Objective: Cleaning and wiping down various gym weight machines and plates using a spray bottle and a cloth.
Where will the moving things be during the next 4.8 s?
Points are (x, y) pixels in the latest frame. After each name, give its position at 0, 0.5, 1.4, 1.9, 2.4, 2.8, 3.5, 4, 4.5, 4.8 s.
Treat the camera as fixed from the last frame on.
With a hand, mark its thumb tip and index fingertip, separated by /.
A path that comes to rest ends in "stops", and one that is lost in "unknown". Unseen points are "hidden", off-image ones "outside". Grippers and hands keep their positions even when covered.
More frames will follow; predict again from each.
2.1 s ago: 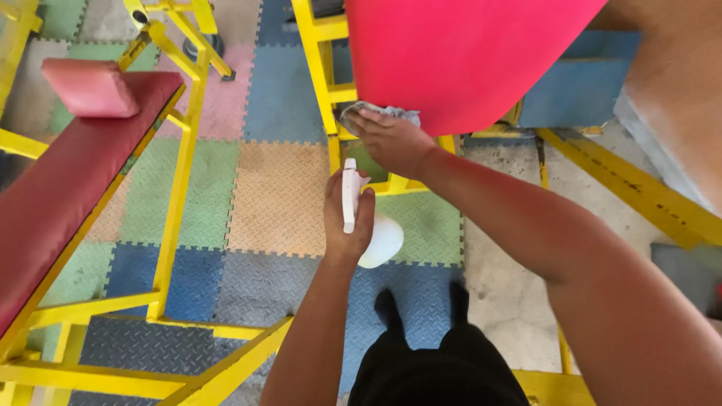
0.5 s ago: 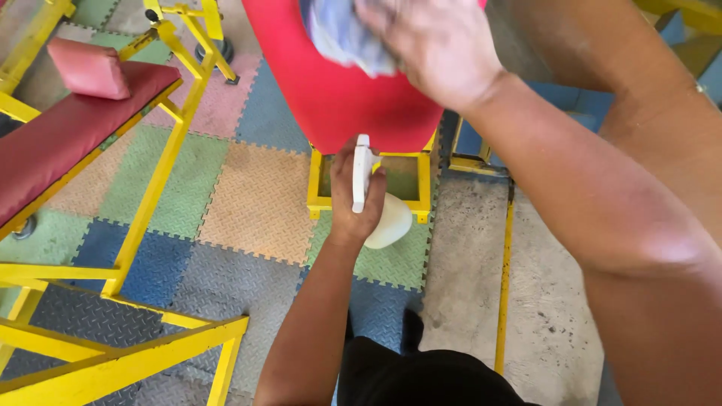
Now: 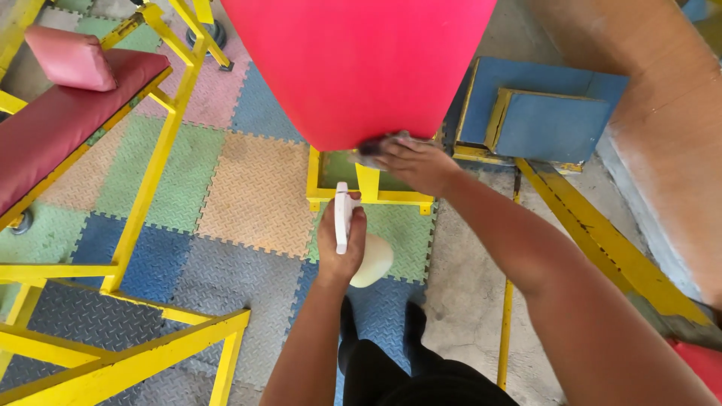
white spray bottle: (360, 246) (391, 208) (376, 161) (347, 151) (330, 140) (333, 79) (340, 97) (311, 136) (395, 110) (295, 111)
grey cleaning cloth: (386, 149) (374, 30) outside outside outside outside outside outside outside outside
left hand: (359, 214)/(355, 196) (394, 174)/(383, 145) (381, 123)/(370, 92) (347, 84)/(345, 67) (330, 53)/(326, 35) outside (346, 6)/outside (304, 69)/(289, 44) (428, 54)/outside (313, 48)/outside
right hand: (402, 170)/(375, 155) (411, 50)/(397, 12) outside (385, 13)/outside (330, 26)/outside outside (385, 11)/outside (279, 10)/outside (422, 16)/outside (310, 4)/outside

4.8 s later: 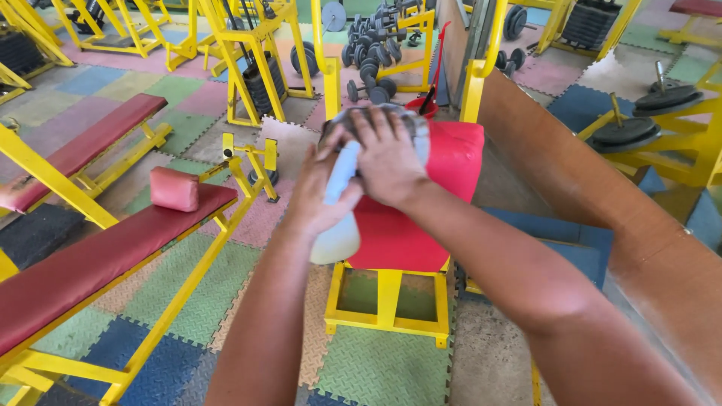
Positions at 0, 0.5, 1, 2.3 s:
white spray bottle: (337, 220) (351, 274) (367, 221) (346, 295)
grey cleaning cloth: (378, 133) (352, 195) (383, 121) (339, 256)
left hand: (355, 185)/(358, 150) (358, 248)/(337, 204) (389, 184)/(387, 159) (333, 272)/(315, 251)
right hand: (357, 163)/(346, 125) (351, 220)/(330, 197) (385, 159)/(370, 129) (335, 241)/(316, 255)

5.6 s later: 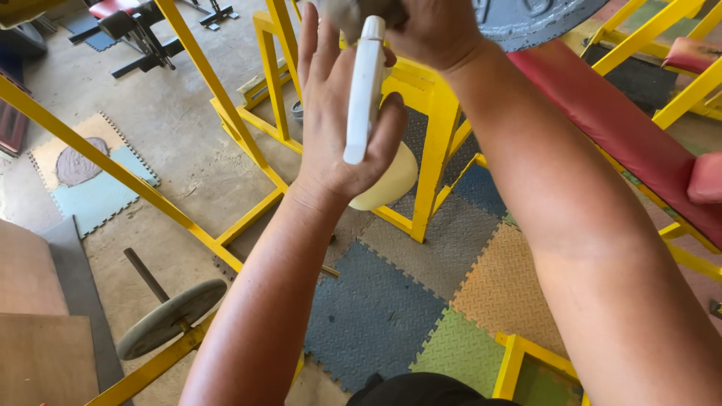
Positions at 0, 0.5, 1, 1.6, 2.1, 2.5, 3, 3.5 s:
white spray bottle: (378, 152) (381, 132) (378, 134) (373, 137) (368, 147) (320, 246) (256, 405) outside
grey cleaning cloth: (355, 14) hidden hidden hidden hidden hidden (210, 320) outside
left hand: (386, 103)/(377, 55) (400, 111)/(386, 42) (388, 114)/(372, 86) (383, 121)/(366, 83) (373, 136)/(365, 88) (321, 221)/(301, 190) (230, 382)/(205, 370) outside

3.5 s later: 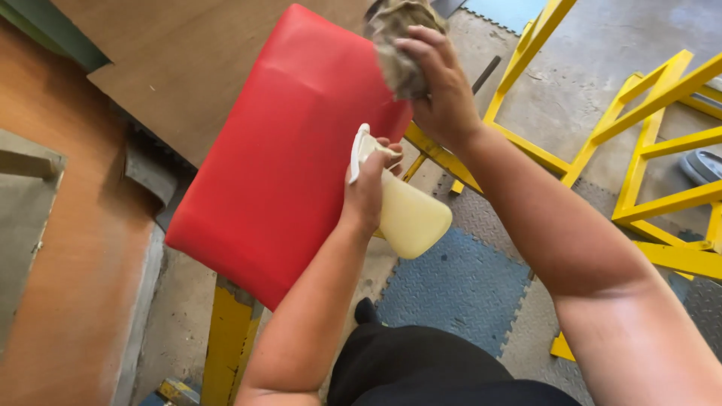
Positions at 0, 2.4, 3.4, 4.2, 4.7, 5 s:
white spray bottle: (400, 205) (372, 333) (411, 358) (422, 363) (439, 271) (435, 250)
grey cleaning cloth: (404, 45) hidden (355, 250) (375, 240) (404, 131) (370, 174)
left hand: (386, 153)/(388, 142) (354, 315)/(333, 302) (407, 333)/(385, 317) (415, 337)/(382, 305) (431, 246)/(398, 222) (427, 230)/(402, 215)

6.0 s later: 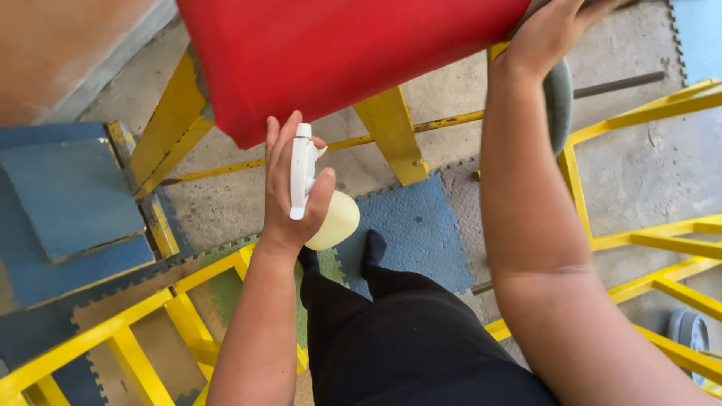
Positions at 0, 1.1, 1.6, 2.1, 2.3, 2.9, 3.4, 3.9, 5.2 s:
white spray bottle: (322, 203) (175, 216) (154, 153) (137, 114) (147, 129) (163, 114) (122, 91) (98, 74) outside
grey cleaning cloth: (539, 11) hidden (210, 13) (227, 10) (226, 9) (261, 66) (330, 1) (350, 39) outside
left hand: (328, 175)/(316, 145) (157, 191)/(100, 157) (148, 107)/(124, 73) (159, 108)/(141, 65) (163, 105)/(152, 60) (178, 94)/(182, 29) (143, 85)/(156, 35) (128, 78)/(145, 36) outside

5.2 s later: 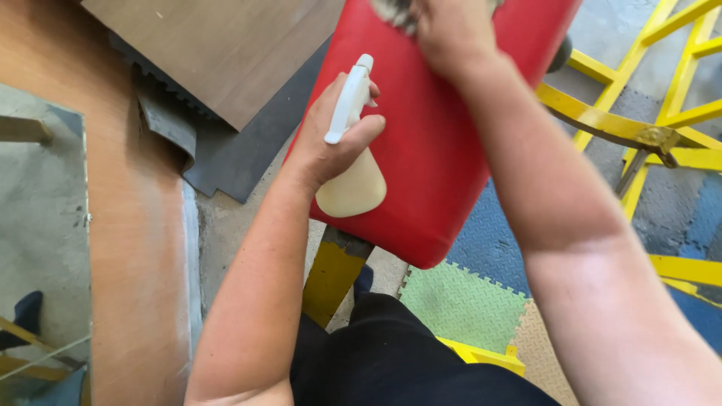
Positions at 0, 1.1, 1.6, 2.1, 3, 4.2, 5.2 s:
white spray bottle: (352, 160) (372, 144) (377, 154) (349, 151) (304, 210) (289, 186) (298, 214)
grey cleaning cloth: (412, 11) hidden (528, 74) (489, 113) (423, 180) (448, 58) (397, 246)
left hand: (376, 121)/(373, 92) (425, 110)/(423, 93) (428, 136)/(427, 118) (398, 128)/(403, 115) (332, 198)/(347, 172) (321, 172)/(336, 148) (330, 199)/(344, 181)

